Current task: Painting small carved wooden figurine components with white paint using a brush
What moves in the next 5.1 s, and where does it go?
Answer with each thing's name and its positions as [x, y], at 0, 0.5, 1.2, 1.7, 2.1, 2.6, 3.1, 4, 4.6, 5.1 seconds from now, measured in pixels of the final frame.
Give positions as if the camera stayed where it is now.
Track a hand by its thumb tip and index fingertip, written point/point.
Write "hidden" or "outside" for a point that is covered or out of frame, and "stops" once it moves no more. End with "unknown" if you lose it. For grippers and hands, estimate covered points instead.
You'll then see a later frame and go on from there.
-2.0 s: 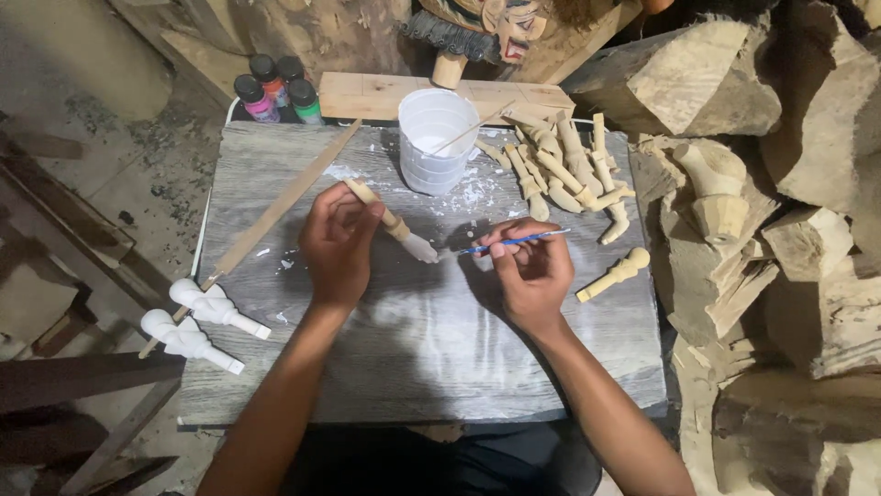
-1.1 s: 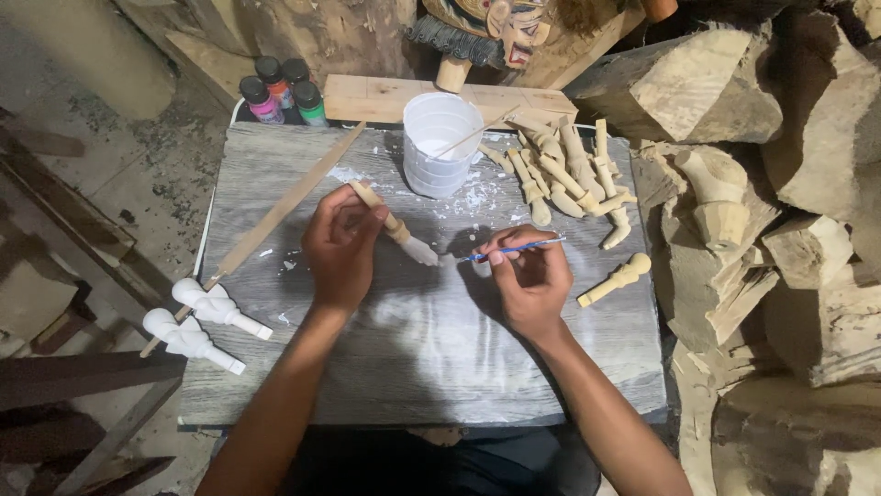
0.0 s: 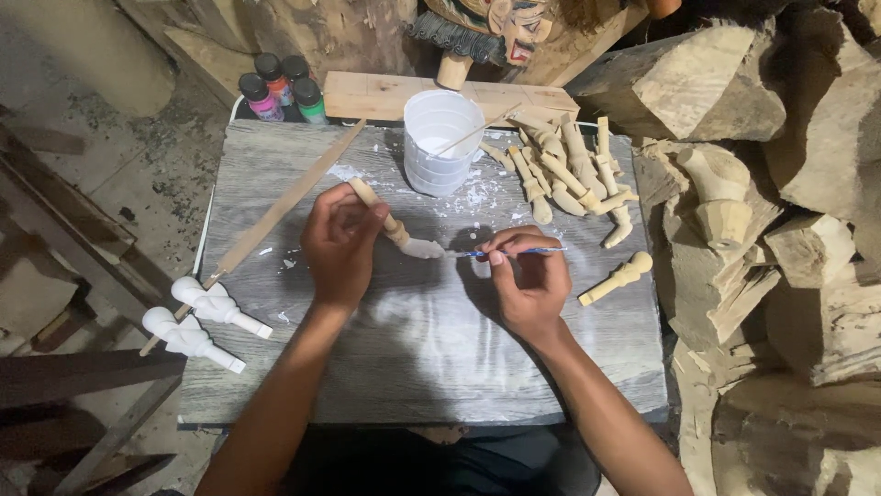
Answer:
carved wooden limb with white tip: [392, 227] [395, 228] [394, 228] [398, 229] [403, 232] [401, 231] [405, 235] [408, 235] stops
thin blue paintbrush: [504, 252] [503, 254] [497, 258] [495, 258] [492, 260] [494, 265] [490, 264] [487, 265] [483, 260] [501, 245]
left hand: [382, 208]/[360, 189] [385, 207]/[362, 189] [389, 206]/[364, 189] [391, 211]/[368, 191] [405, 216]/[383, 193] [396, 213]/[374, 193] [408, 218]/[385, 195] [403, 220]/[385, 206] [404, 223]/[384, 211] [411, 223]/[387, 210]
right hand: [493, 251]/[507, 251] [492, 250]/[505, 252] [487, 254]/[499, 259] [484, 255]/[494, 257] [474, 255]/[486, 259] [480, 261]/[490, 265] [475, 260]/[482, 263] [476, 265]/[484, 268] [472, 257]/[482, 261] [494, 243]/[501, 248]

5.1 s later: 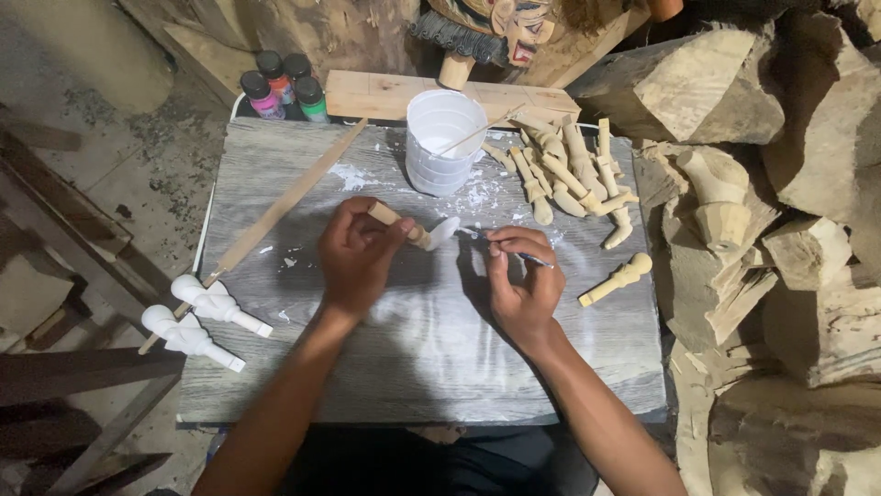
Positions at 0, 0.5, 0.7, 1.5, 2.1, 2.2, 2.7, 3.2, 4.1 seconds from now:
thin blue paintbrush: [504, 245] [477, 274] [487, 263] [488, 260] [489, 258] [495, 248] [485, 261] stops
left hand: [413, 223]/[389, 209] [406, 224]/[387, 213] [407, 225]/[388, 214] [408, 225]/[387, 216] [411, 228]/[389, 216] [413, 228]/[391, 218] [413, 230]/[393, 220] [418, 232]/[395, 219] [427, 238]/[401, 229]
right hand: [497, 243]/[503, 248] [459, 274]/[469, 276] [476, 264]/[483, 267] [479, 261]/[484, 263] [480, 255]/[484, 260] [489, 248]/[492, 251] [475, 262]/[480, 265] stops

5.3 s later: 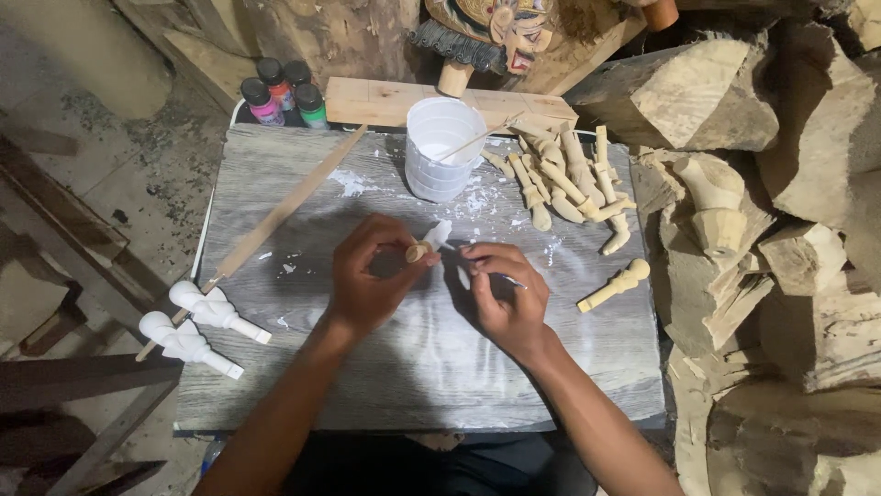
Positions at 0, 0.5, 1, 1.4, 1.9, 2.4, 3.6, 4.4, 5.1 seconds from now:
thin blue paintbrush: [483, 265] [502, 249] [491, 260] [495, 256] [501, 251] [492, 256] [485, 266] stops
left hand: [435, 252]/[415, 247] [438, 257]/[420, 251] [436, 258]/[420, 250] [434, 260]/[420, 252] [437, 260]/[423, 252] [444, 269]/[435, 263] [447, 281]/[446, 281] stops
right hand: [473, 264]/[476, 267] [496, 247]/[497, 250] [482, 259]/[488, 264] [488, 258]/[490, 262] [496, 248]/[497, 254] [484, 254]/[488, 260] [474, 264]/[480, 270] stops

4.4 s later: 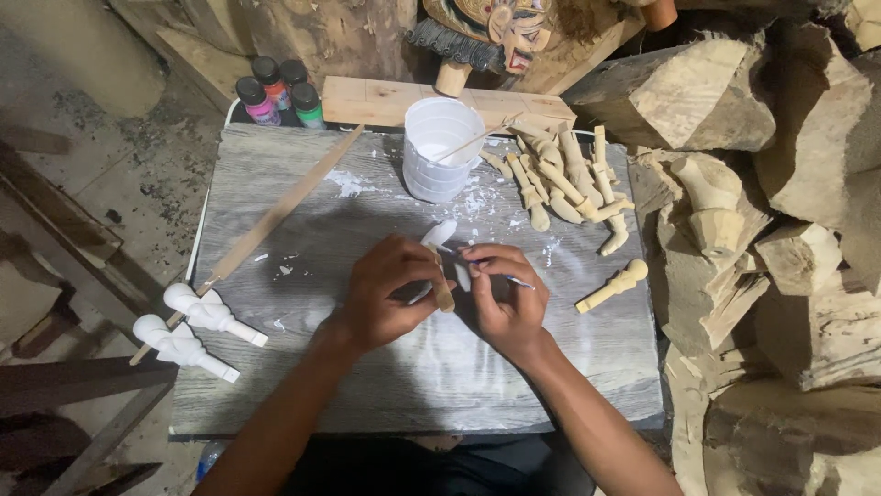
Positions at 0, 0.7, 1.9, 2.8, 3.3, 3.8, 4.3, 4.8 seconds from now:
carved wooden limb with white tip: [435, 260] [435, 261] [438, 264] [425, 248] [401, 230] stops
thin blue paintbrush: [485, 267] [486, 265] [491, 263] [525, 256] [502, 267] stops
left hand: [446, 281]/[447, 284] [446, 283]/[448, 287] [450, 282]/[450, 298] [425, 255]/[429, 245] [388, 232]/[382, 198] [393, 235]/[391, 201] [387, 232]/[385, 198] [386, 232]/[386, 198]
right hand: [476, 265]/[482, 270] [474, 259]/[481, 267] [481, 261]/[487, 267] [512, 246]/[519, 255] [494, 264]/[508, 266] [487, 265]/[501, 268] [482, 272]/[498, 276] [492, 268]/[505, 275]

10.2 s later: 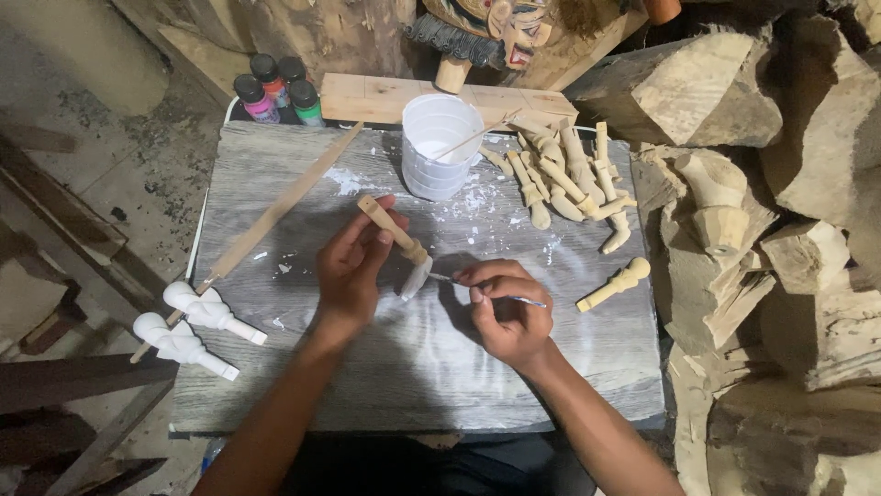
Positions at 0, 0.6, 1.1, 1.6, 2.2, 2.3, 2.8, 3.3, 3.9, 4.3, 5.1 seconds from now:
thin blue paintbrush: [487, 289] [489, 281] [489, 287] [481, 297] [487, 297] [481, 299] [480, 298] [477, 305] [480, 299] [481, 300] [475, 307]
left hand: [387, 232]/[389, 201] [387, 231]/[389, 199] [384, 233]/[386, 199] [382, 230]/[383, 198] [381, 227]/[381, 196] [378, 226]/[377, 197] [375, 225]/[372, 196] [372, 222]/[370, 194] stops
right hand: [471, 290]/[486, 294] [482, 280]/[492, 287] [479, 285]/[489, 290] [468, 296]/[483, 302] [475, 299]/[487, 304] [469, 297]/[482, 306] [467, 299]/[480, 304] [464, 305]/[476, 311] [466, 301]/[479, 307] [466, 298]/[479, 305] [460, 304]/[474, 315]

